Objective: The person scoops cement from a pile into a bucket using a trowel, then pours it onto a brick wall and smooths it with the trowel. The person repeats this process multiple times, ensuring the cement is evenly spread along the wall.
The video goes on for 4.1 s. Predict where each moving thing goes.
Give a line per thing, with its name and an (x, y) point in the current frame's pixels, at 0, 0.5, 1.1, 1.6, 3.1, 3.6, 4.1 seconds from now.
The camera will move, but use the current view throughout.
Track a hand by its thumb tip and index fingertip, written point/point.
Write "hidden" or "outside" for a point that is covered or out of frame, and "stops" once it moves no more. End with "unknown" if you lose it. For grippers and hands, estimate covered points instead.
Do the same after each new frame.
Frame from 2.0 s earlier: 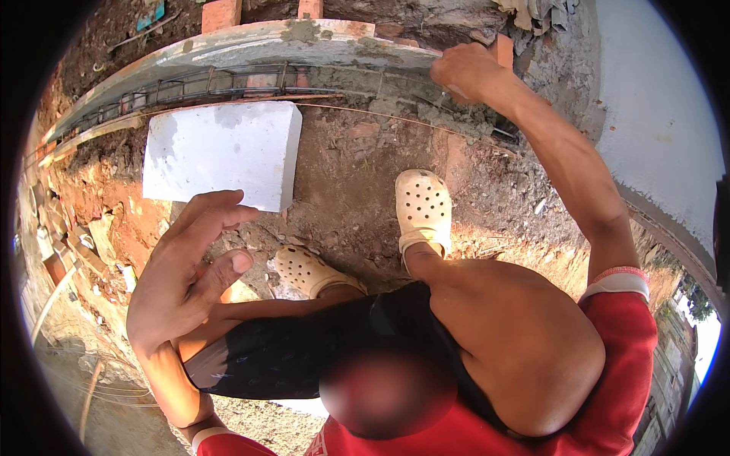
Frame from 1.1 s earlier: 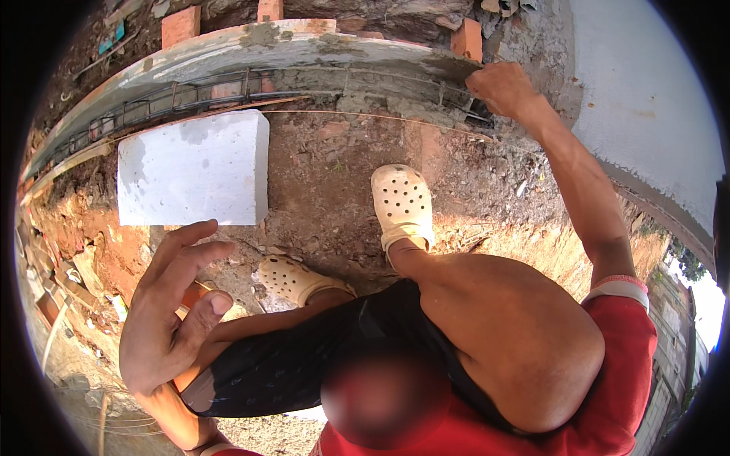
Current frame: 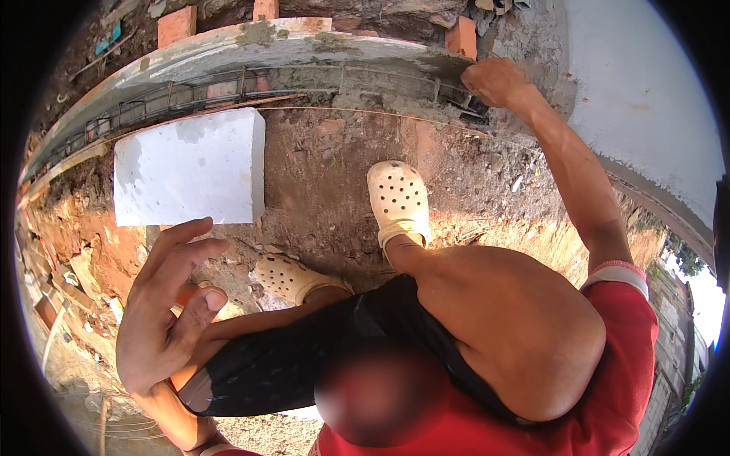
steel trowel with wooden handle: (454, 71) (458, 72) (456, 72) (408, 72) (334, 10) (291, 26) (370, 24)
right hand: (492, 83)/(484, 81) (493, 84)/(485, 79) (492, 88)/(483, 83) (435, 73)/(431, 72) (409, 36)/(405, 7) (367, 28)/(355, 3) (441, 54)/(434, 27)

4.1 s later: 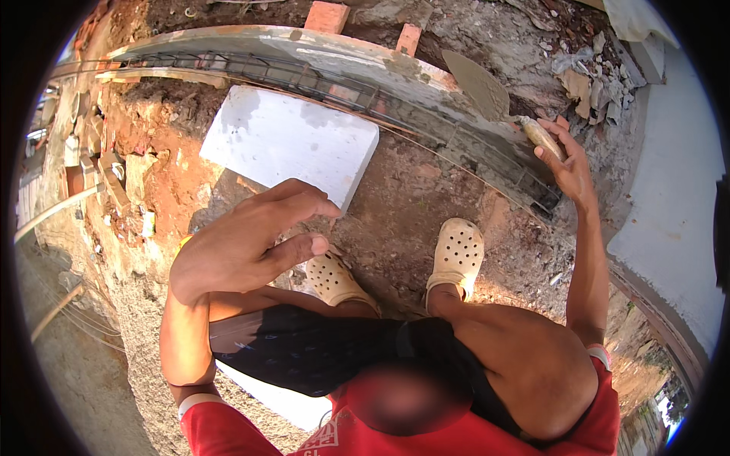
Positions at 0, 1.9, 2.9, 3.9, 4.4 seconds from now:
steel trowel with wooden handle: (493, 100) (468, 85) (362, 185) (365, 181) (369, 196)
left hand: (328, 246)/(331, 213) (288, 145)/(277, 131) (293, 172)/(294, 143) (293, 173)/(292, 151) (290, 179)/(298, 153)
right hand: (537, 148)/(540, 122) (478, 202)/(474, 173) (393, 245)/(395, 221) (393, 245)/(398, 223) (408, 248)/(412, 225)

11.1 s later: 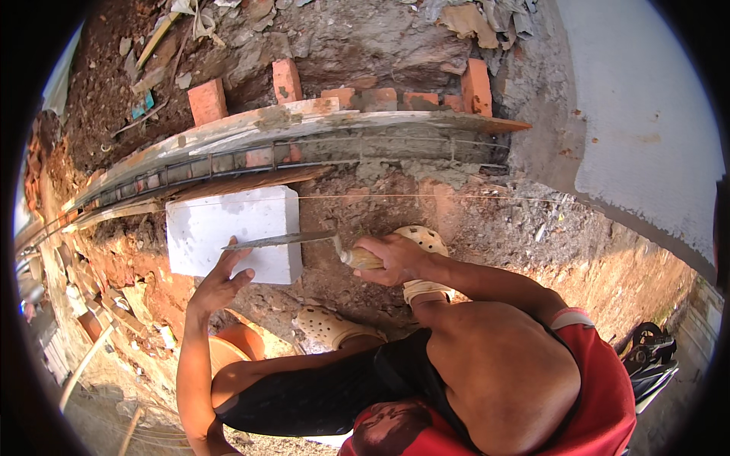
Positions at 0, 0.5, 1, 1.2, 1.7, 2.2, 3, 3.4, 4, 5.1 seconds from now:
steel trowel with wooden handle: (305, 237) (306, 236) (306, 235) (308, 235) (305, 235) (303, 234) (314, 218) (314, 219) (311, 220) (314, 158)
left hand: (252, 275)/(251, 248) (254, 274)/(251, 248) (253, 275)/(249, 249) (254, 274)/(250, 249) (255, 275)/(251, 248) (255, 275)/(249, 248) (255, 275)/(249, 248) (255, 274)/(250, 248) (257, 278)/(250, 248) (218, 259)/(208, 235)
right hand: (360, 276)/(357, 250) (361, 273)/(357, 250) (361, 274)/(359, 249) (360, 274)/(359, 249) (359, 274)/(357, 249) (358, 273)/(354, 246) (361, 269)/(359, 245) (360, 268)/(359, 246) (360, 269)/(360, 245) (357, 233)/(352, 217)

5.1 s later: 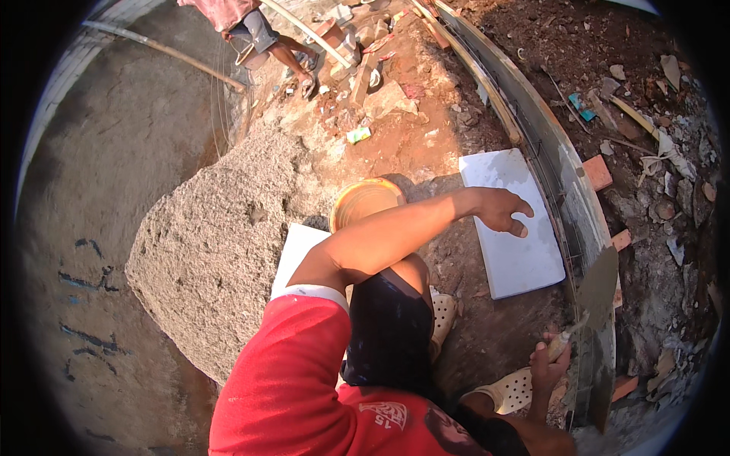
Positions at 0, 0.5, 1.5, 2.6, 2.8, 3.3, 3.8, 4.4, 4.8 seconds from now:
steel trowel with wooden handle: (591, 302) (641, 273) (481, 252) (506, 420) hidden hidden hidden hidden outside
pale pink cement bucket: (251, 51) (251, 51) (251, 51) outside hidden hidden hidden hidden hidden
left hand: (525, 237)/(527, 215) (502, 264)/(507, 243) (231, 335)/(240, 333) (359, 337)/(368, 349) (408, 381)/(401, 394) (484, 367)/(461, 405) (543, 420)/(533, 452) (537, 417)/(540, 442) (578, 369)/(584, 392)
right hand: (543, 344)/(550, 337) (596, 328)/(607, 320) (377, 350)/(399, 340) outside outside unknown

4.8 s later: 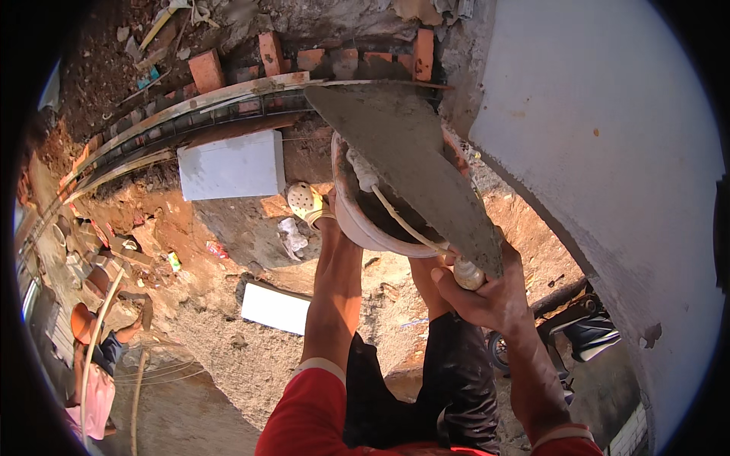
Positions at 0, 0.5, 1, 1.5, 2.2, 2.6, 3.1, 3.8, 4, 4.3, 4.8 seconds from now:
steel trowel with wooden handle: (420, 177) (421, 191) (431, 174) (422, 175) (428, 147) (413, 146) (454, 144) (385, 9) outside outside (241, 19)
pale pink cement bucket: (394, 196) (406, 198) (428, 200) (431, 198) (433, 198) (426, 193) (349, 188) (298, 158) (267, 152) (233, 138) (209, 132)
left hand: (331, 155)/(359, 145) (328, 192)/(349, 181) (341, 194)/(362, 184) (350, 192)/(369, 183) (353, 191)/(371, 180) (345, 194)/(370, 185) (314, 195)/(331, 171) (312, 185)/(328, 161) (291, 180)/(312, 156) (247, 171)/(272, 151) (207, 169)/(232, 157)
right hand: (444, 273)/(453, 251) (445, 267)/(450, 243) (455, 245)/(462, 230) (452, 247)/(458, 226) (454, 224)/(461, 212) (437, 226)/(444, 209) (406, 174)/(421, 163) (374, 98)/(395, 91) (332, 73)/(352, 69) (267, 57)/(289, 42) (235, 46)/(256, 29)

